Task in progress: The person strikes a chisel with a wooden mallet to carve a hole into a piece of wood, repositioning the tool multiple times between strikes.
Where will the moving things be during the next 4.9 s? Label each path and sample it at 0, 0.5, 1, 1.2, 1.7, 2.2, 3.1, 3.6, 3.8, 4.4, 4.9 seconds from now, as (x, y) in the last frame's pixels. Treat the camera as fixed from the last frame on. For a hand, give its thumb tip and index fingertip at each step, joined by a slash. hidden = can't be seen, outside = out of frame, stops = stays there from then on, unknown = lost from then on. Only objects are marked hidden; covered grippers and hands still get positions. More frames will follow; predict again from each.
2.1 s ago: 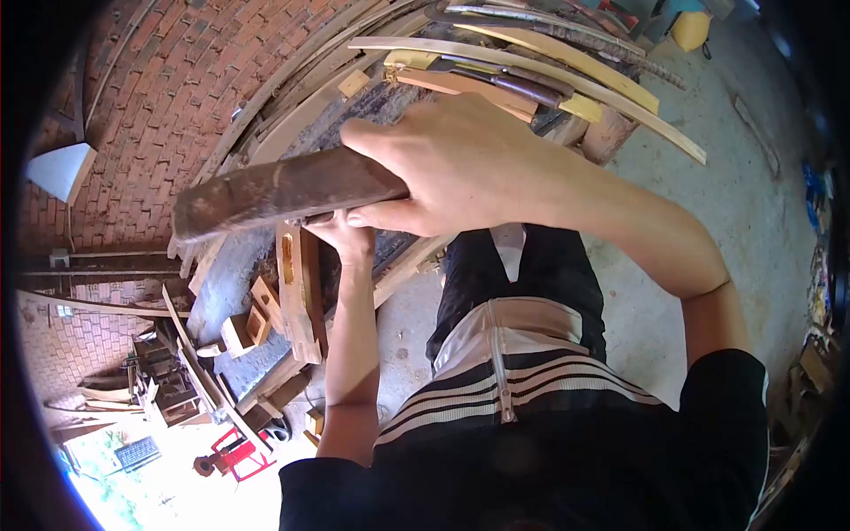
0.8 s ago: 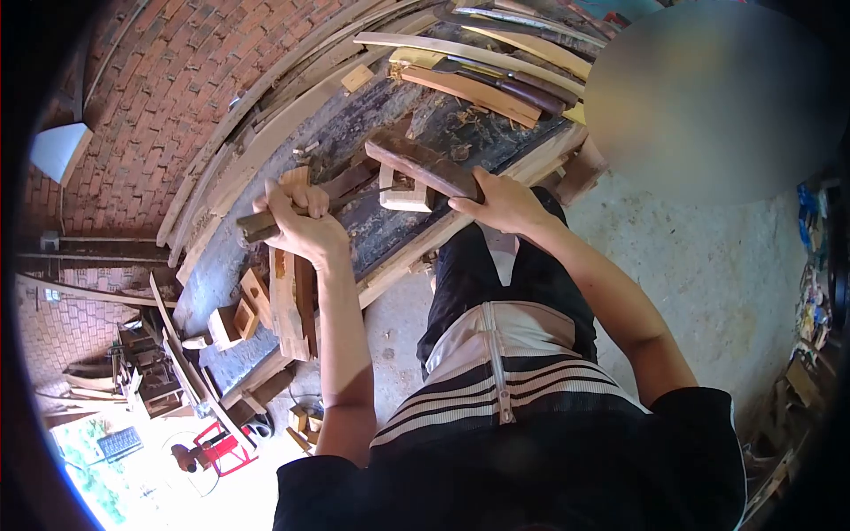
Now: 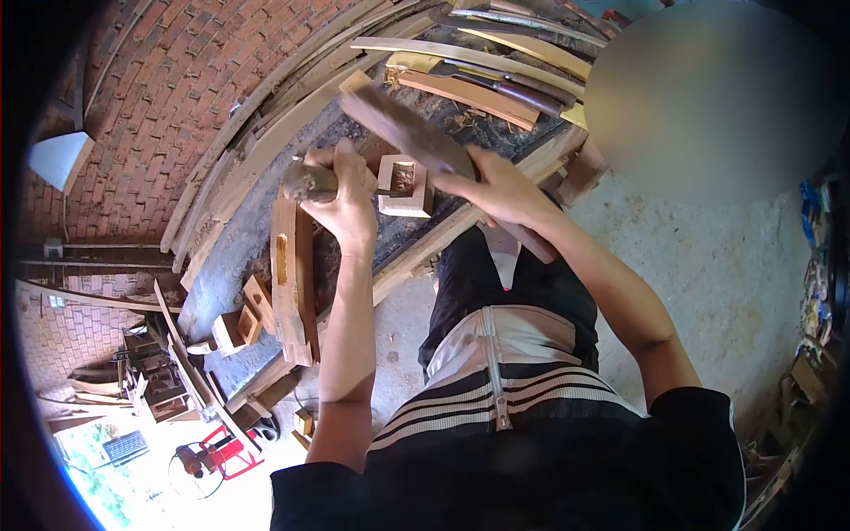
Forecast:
dark wooden mallet: (441, 155) (367, 179) (433, 146) (446, 178) (445, 180) (445, 182) (443, 178) (367, 159) (337, 131) (382, 137) (436, 177)
wooden-handled chisel: (329, 185) (332, 199) (335, 213) (341, 237) (313, 217) (331, 179) (331, 176) (322, 190) (324, 190) (329, 190) (326, 240)
left hand: (347, 143)/(342, 168) (372, 176)/(342, 158) (349, 166)/(344, 190) (338, 195)/(339, 218) (259, 197)/(282, 219) (318, 132)/(318, 157) (338, 128)/(336, 157) (351, 151)/(317, 150) (350, 156)/(314, 162) (340, 149)/(330, 157) (299, 219)/(311, 238)
right hand: (435, 185)/(455, 172) (364, 240)/(392, 170) (431, 179)/(453, 153) (450, 204)/(476, 182) (453, 207)/(476, 183) (453, 207)/(476, 185) (450, 203)/(470, 184) (366, 187)/(380, 133) (323, 207)/(351, 137) (388, 180)/(402, 131) (446, 202)/(463, 170)

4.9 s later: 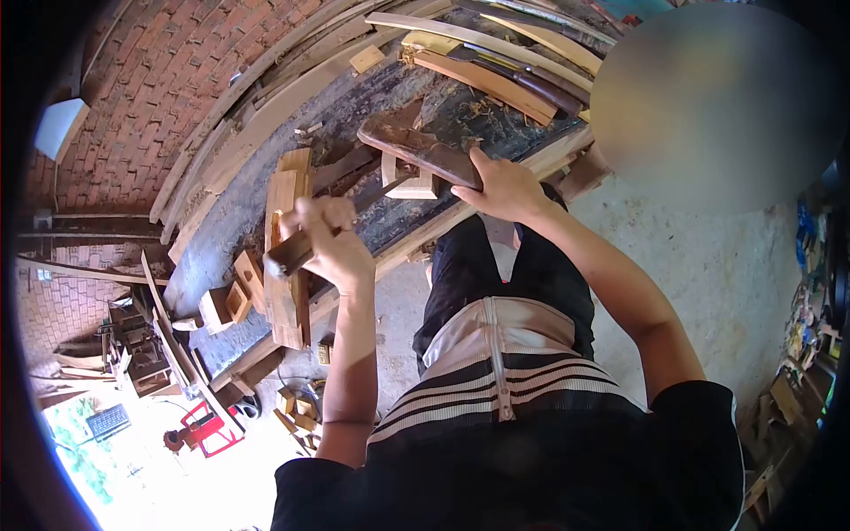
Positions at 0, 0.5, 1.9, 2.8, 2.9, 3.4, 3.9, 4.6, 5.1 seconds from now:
dark wooden mallet: (449, 163) (448, 165) (397, 117) (456, 158) (453, 158) (455, 163) stops
wooden-handled chisel: (335, 223) (327, 163) (340, 156) (333, 178) (339, 186) (341, 171) (367, 137) (362, 125) (377, 122)
left hand: (307, 198)/(318, 220) (316, 118)/(315, 146) (370, 116)/(336, 113) (337, 131)/(333, 158) (336, 137)/(334, 163) (282, 153)/(309, 152) (342, 102)/(341, 107) (333, 88)/(339, 100) (396, 88)/(365, 92)
right hand: (458, 190)/(478, 159) (454, 192)/(477, 166) (403, 150)/(411, 89) (463, 187)/(485, 164) (461, 188)/(484, 163) (462, 192)/(485, 166) (461, 190)/(486, 170) (461, 190)/(487, 170) (461, 189)/(482, 175)

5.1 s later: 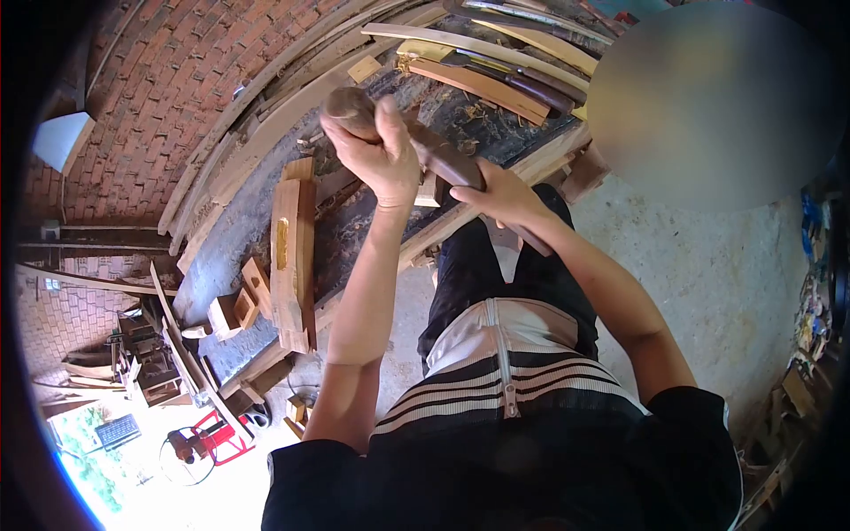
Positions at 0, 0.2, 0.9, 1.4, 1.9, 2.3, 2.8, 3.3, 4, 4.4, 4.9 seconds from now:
dark wooden mallet: (456, 167) (474, 121) (459, 119) (472, 115) (455, 171) (454, 171) (454, 172) (455, 173) (439, 89) (363, 132) (417, 115)
wooden-handled chisel: (369, 127) (408, 131) (408, 143) (376, 138) (330, 178) (340, 155) (347, 149) (357, 135) (346, 160) (328, 172) (336, 172)
left hand: (384, 94)/(358, 100) (438, 101)/(414, 116) (433, 127)/(411, 120) (391, 105)/(385, 124) (278, 144)/(294, 170) (312, 110)/(327, 141) (327, 102)/(333, 129) (350, 92)/(360, 124) (358, 125)/(361, 150) (346, 149)/(347, 124) (357, 146)/(359, 160)
right hand: (456, 190)/(477, 176) (458, 152)/(471, 148) (464, 163)/(491, 111) (470, 162)/(472, 103) (470, 202)/(487, 177) (467, 201)/(485, 178) (467, 203)/(487, 180) (467, 203)/(486, 179) (426, 142)/(437, 104) (371, 180)/(390, 116) (421, 164)/(440, 131)

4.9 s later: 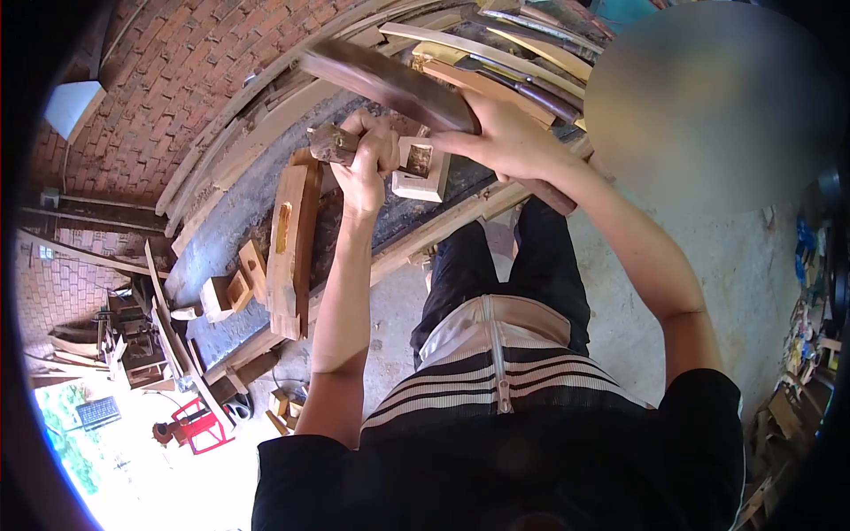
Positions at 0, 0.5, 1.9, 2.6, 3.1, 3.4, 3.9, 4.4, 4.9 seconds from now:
dark wooden mallet: (436, 106) (457, 156) (507, 95) (474, 71) (482, 84) (458, 162) stops
wooden-handled chisel: (353, 151) (339, 170) (410, 94) (393, 110) (376, 121) (344, 151) (345, 133) (354, 136) (352, 153)
left hand: (377, 128)/(376, 142) (301, 134)/(317, 158) (443, 77)/(419, 75) (412, 76)/(399, 78) (386, 85)/(382, 100) (302, 110)/(314, 133) (302, 92)/(326, 112) (301, 111)/(342, 112) (341, 105)/(345, 128)
right hand: (436, 151)/(454, 124) (470, 187)/(489, 163) (485, 114)/(493, 114) (463, 106)/(488, 66) (467, 117)/(483, 102) (466, 189)/(485, 168) stops

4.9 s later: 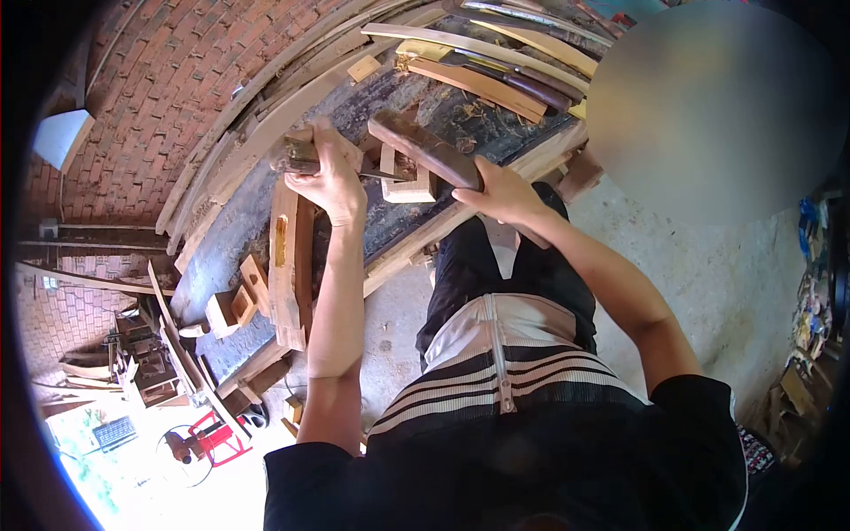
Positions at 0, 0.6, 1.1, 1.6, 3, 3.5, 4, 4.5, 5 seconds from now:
dark wooden mallet: (452, 165) (371, 129) (367, 93) (445, 152) (391, 51) (400, 142) (414, 122) (432, 122) (442, 159)
wooden-handled chisel: (337, 166) (334, 164) (330, 152) (320, 187) (338, 177) (349, 170) (356, 165) (348, 179) (350, 232)
left hand: (321, 119)/(327, 142) (367, 128)/(323, 119) (358, 128)/(334, 126) (297, 160)/(300, 181) (339, 136)/(333, 153) (386, 131)/(346, 119) (390, 134)/(359, 130) (367, 140)/(362, 164) (324, 223)/(339, 238)
right hand: (457, 192)/(477, 170) (383, 164)/(399, 116) (373, 171)/(390, 108) (447, 177)/(466, 151) (378, 132)/(391, 61) (411, 180)/(424, 117) (417, 176)/(440, 118) (435, 159)/(449, 133) (459, 187)/(472, 157)

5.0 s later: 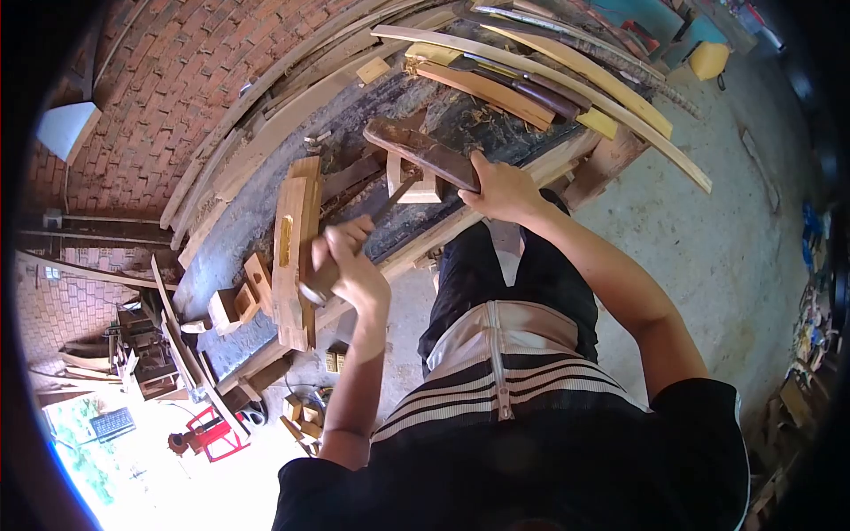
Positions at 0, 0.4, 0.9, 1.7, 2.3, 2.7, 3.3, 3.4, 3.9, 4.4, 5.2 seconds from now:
dark wooden mallet: (449, 165) (452, 165) (454, 155) (387, 145) (444, 153) (446, 155) (446, 156) (446, 156) (446, 154) (404, 105) (403, 132)
wooden-handled chisel: (356, 236) (338, 174) (346, 167) (348, 203) (350, 227) (319, 217) (341, 170) (345, 165) (342, 160) (363, 145) hidden
left hand: (330, 227)/(344, 242) (308, 130)/(311, 164) (353, 123)/(349, 155) (369, 122)/(348, 117) (332, 210)/(343, 227) (283, 199)/(301, 217) (321, 123)/(325, 155) (330, 119)/(332, 151) (336, 113)/(349, 149) (379, 114)/(368, 117) (391, 111)/(373, 109)
right hand: (466, 194)/(479, 163) (469, 194)/(483, 169) (454, 184)/(469, 166) (406, 171)/(413, 123) (460, 182)/(477, 160) (464, 183)/(479, 161) (463, 183)/(476, 159) (460, 185)/(476, 157) (457, 180)/(471, 155) (418, 138)/(428, 87) (432, 170)/(430, 107)

